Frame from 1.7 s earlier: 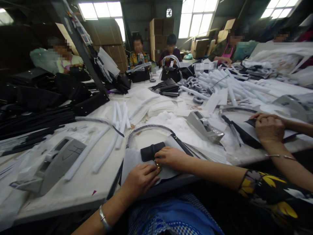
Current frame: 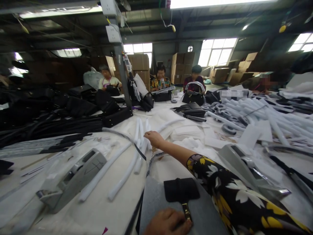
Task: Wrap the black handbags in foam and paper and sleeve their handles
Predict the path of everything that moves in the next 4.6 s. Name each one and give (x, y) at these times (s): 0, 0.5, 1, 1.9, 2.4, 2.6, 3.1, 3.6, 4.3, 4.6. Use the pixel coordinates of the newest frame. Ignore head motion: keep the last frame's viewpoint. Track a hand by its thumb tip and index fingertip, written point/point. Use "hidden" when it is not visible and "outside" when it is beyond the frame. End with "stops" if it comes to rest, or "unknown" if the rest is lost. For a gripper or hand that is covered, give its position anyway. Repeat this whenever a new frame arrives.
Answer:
black handbag with paper-covered flap: (182, 206) (183, 205) (185, 205) (177, 208) (184, 210) (186, 215) (187, 212) (187, 208) (182, 205) (183, 210)
flat white foam pad: hidden hidden hidden (180, 197) (192, 214) (192, 217) (193, 214) (194, 212) (189, 211) (188, 207)
white foam tube sleeve: (142, 150) (142, 150) (142, 150) (142, 150) (142, 150) (142, 150) (142, 150) (142, 150) (160, 109) outside

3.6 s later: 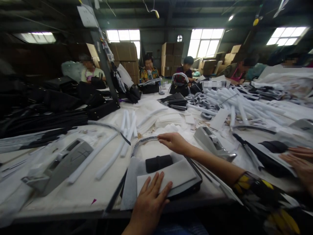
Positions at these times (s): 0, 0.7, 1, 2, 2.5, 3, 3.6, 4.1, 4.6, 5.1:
black handbag with paper-covered flap: (161, 175) (158, 174) (159, 177) (161, 180) (155, 179) (154, 179) (157, 176) (152, 172) (148, 170) (150, 174)
flat white foam pad: (166, 177) (164, 177) (162, 174) (166, 178) (157, 177) (157, 177) (150, 175) (143, 173) (138, 168) (144, 172)
white foam tube sleeve: (129, 135) (138, 96) (172, 218) hidden hidden (179, 182) (172, 177) (164, 171) (157, 165) (164, 171)
thin white wrapping strip: hidden hidden hidden hidden hidden hidden hidden (215, 174) (196, 172) (190, 171)
left hand: (163, 195)/(172, 182) (168, 198)/(172, 181) (162, 191)/(172, 178) (161, 193)/(173, 180) (158, 191)/(170, 176) (160, 192)/(172, 178) (156, 190)/(163, 177) (152, 184)/(155, 170) (149, 177)/(145, 163) (153, 183)/(155, 170)
right hand: (159, 140)/(156, 140) (136, 114)/(139, 112) (199, 177)/(189, 171) (188, 192)/(179, 182) (192, 194)/(185, 189) (190, 193)/(189, 187) (191, 191)/(187, 186) (203, 160)/(203, 159) (185, 179)/(186, 179) (165, 177)/(160, 165)

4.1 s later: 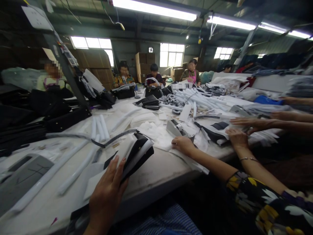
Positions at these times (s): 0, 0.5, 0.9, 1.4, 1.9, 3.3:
black handbag with paper-covered flap: (122, 164) (117, 162) (120, 166) (125, 172) (124, 171) (118, 174)
flat white foam pad: (112, 167) (106, 163) (112, 166) (128, 171) (128, 171) (122, 173)
white foam tube sleeve: (134, 161) (126, 157) (134, 161) hidden hidden hidden
thin white wrapping strip: (183, 155) (166, 156) (162, 158) hidden hidden (148, 185)
left hand: (124, 177)/(123, 160) (119, 171)/(111, 155) (125, 175)/(123, 160) (134, 183)/(146, 172) (132, 185)/(144, 174) (130, 183)/(142, 167)
right hand: (173, 147)/(173, 146) (157, 164)/(158, 165) (140, 169)/(135, 160) (145, 152)/(142, 153) unknown

